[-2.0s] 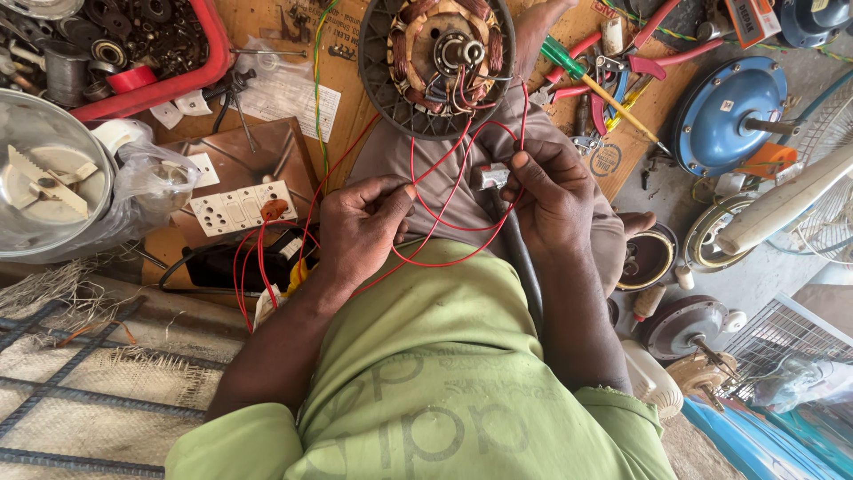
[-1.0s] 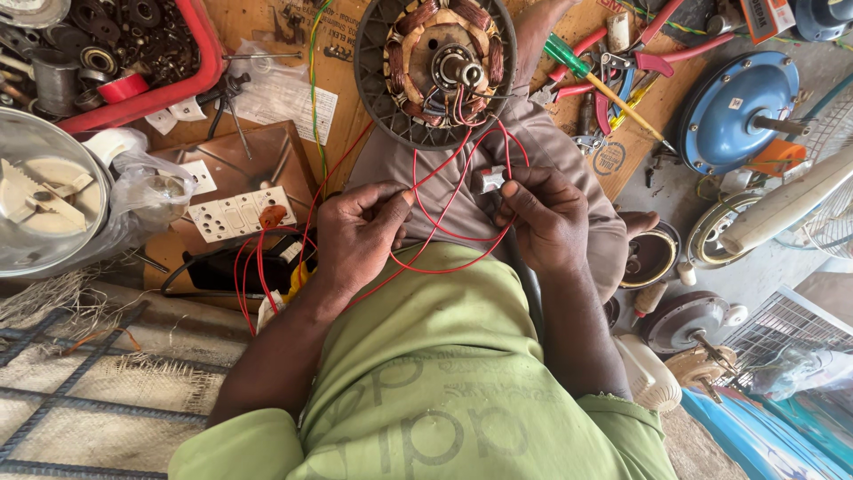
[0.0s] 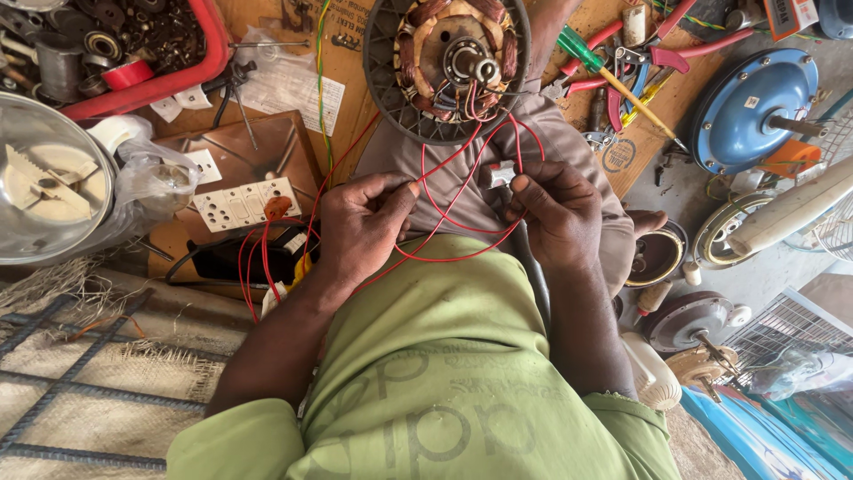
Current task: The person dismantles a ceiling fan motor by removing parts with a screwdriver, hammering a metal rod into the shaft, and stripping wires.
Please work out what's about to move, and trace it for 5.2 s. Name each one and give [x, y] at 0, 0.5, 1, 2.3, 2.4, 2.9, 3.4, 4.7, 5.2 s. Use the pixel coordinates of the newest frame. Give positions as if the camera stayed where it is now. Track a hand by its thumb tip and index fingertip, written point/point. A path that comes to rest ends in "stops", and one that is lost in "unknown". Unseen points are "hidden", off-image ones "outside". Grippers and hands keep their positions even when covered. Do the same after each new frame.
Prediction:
copper-wound fan stator with shaft: [457, 59] [457, 59] [457, 59] [457, 59] [457, 59] [457, 59] [459, 58] [435, 149] [427, 167]
red test wires: [507, 231] [497, 239] [504, 226] [659, 281] [716, 291] [792, 342] [659, 316] [551, 233] [551, 237]
left hand: [414, 189]/[417, 192] [413, 188]/[417, 191] [410, 189]/[415, 192] [320, 200]/[305, 183] [276, 215]/[241, 202] [307, 203]/[274, 146] [478, 109]/[477, 7] [298, 109]/[444, 78] [297, 134]/[451, 103]
right hand: [524, 183]/[525, 175] [542, 183]/[544, 174] [551, 170]/[552, 161] [619, 238]/[605, 234] [650, 241]/[638, 235] [700, 241]/[693, 231] [674, 237]/[667, 234] [637, 196]/[628, 191] [632, 199]/[623, 192]

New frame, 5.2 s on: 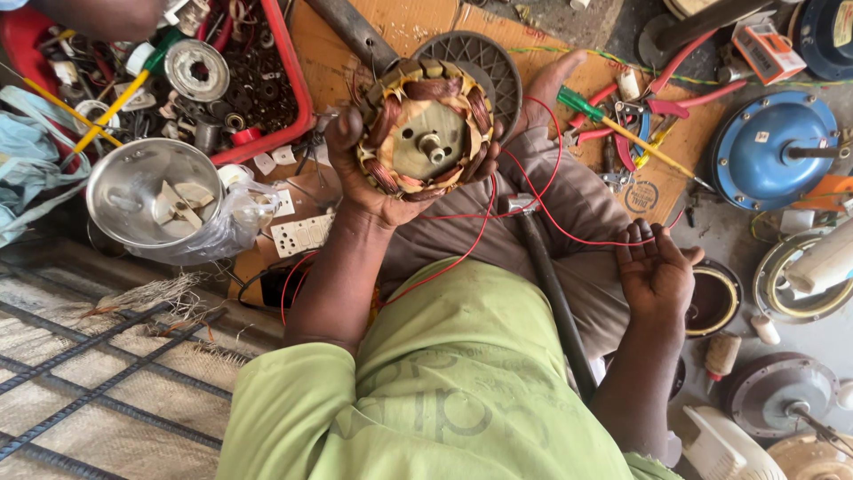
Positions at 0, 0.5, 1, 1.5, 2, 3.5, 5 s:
copper-wound fan stator with shaft: [426, 133] [420, 106] [408, 101] [412, 120] [431, 149] [365, 140] [306, 158]
red test wires: [546, 211] [544, 214] [540, 209] [478, 220] stops
left hand: [337, 111]/[445, 93] [334, 85]/[434, 74] [335, 82]/[418, 58] [384, 182]/[404, 69] [403, 226]/[427, 88] [361, 181]/[383, 110] [254, 207]/[288, 140]
right hand: [667, 231]/[658, 226] [671, 230]/[660, 225] [671, 227]/[662, 225] [681, 231]/[698, 223] [485, 199]/[474, 190] [421, 169]/[385, 151] unknown

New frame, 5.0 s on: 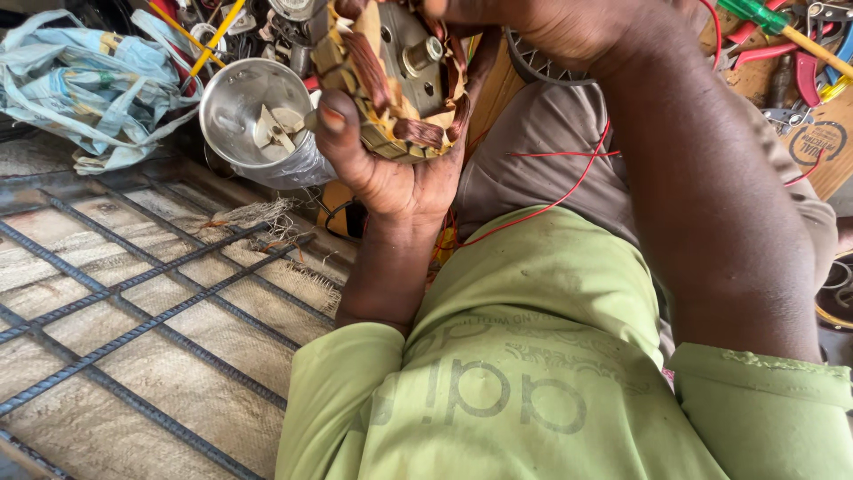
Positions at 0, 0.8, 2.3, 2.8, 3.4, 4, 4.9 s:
copper-wound fan stator with shaft: [396, 73] [390, 77] [352, 36] [359, 48] [436, 47] [485, 47] [502, 44]
left hand: [338, 126]/[376, 48] [366, 139]/[382, 72] [225, 46]/outside [256, 39]/outside [373, 17]/outside [436, 32]/[448, 30] [535, 165]/outside

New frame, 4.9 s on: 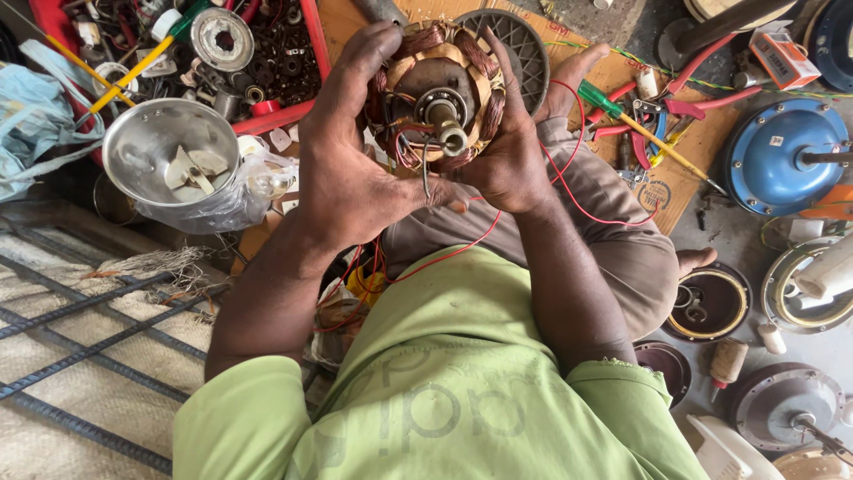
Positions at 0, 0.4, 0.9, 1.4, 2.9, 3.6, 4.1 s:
copper-wound fan stator with shaft: [436, 100] [449, 102] [452, 104] [446, 106] [487, 83] [495, 62] [495, 62]
left hand: [469, 196]/[391, 44] [459, 172]/[388, 37] [461, 188]/[406, 44] [448, 186]/[398, 39] [494, 131]/[482, 97] outside outside
right hand: [427, 168]/[490, 35] [425, 153]/[492, 37] [433, 152]/[479, 55] [440, 177]/[452, 97] [525, 94]/[509, 92] outside outside

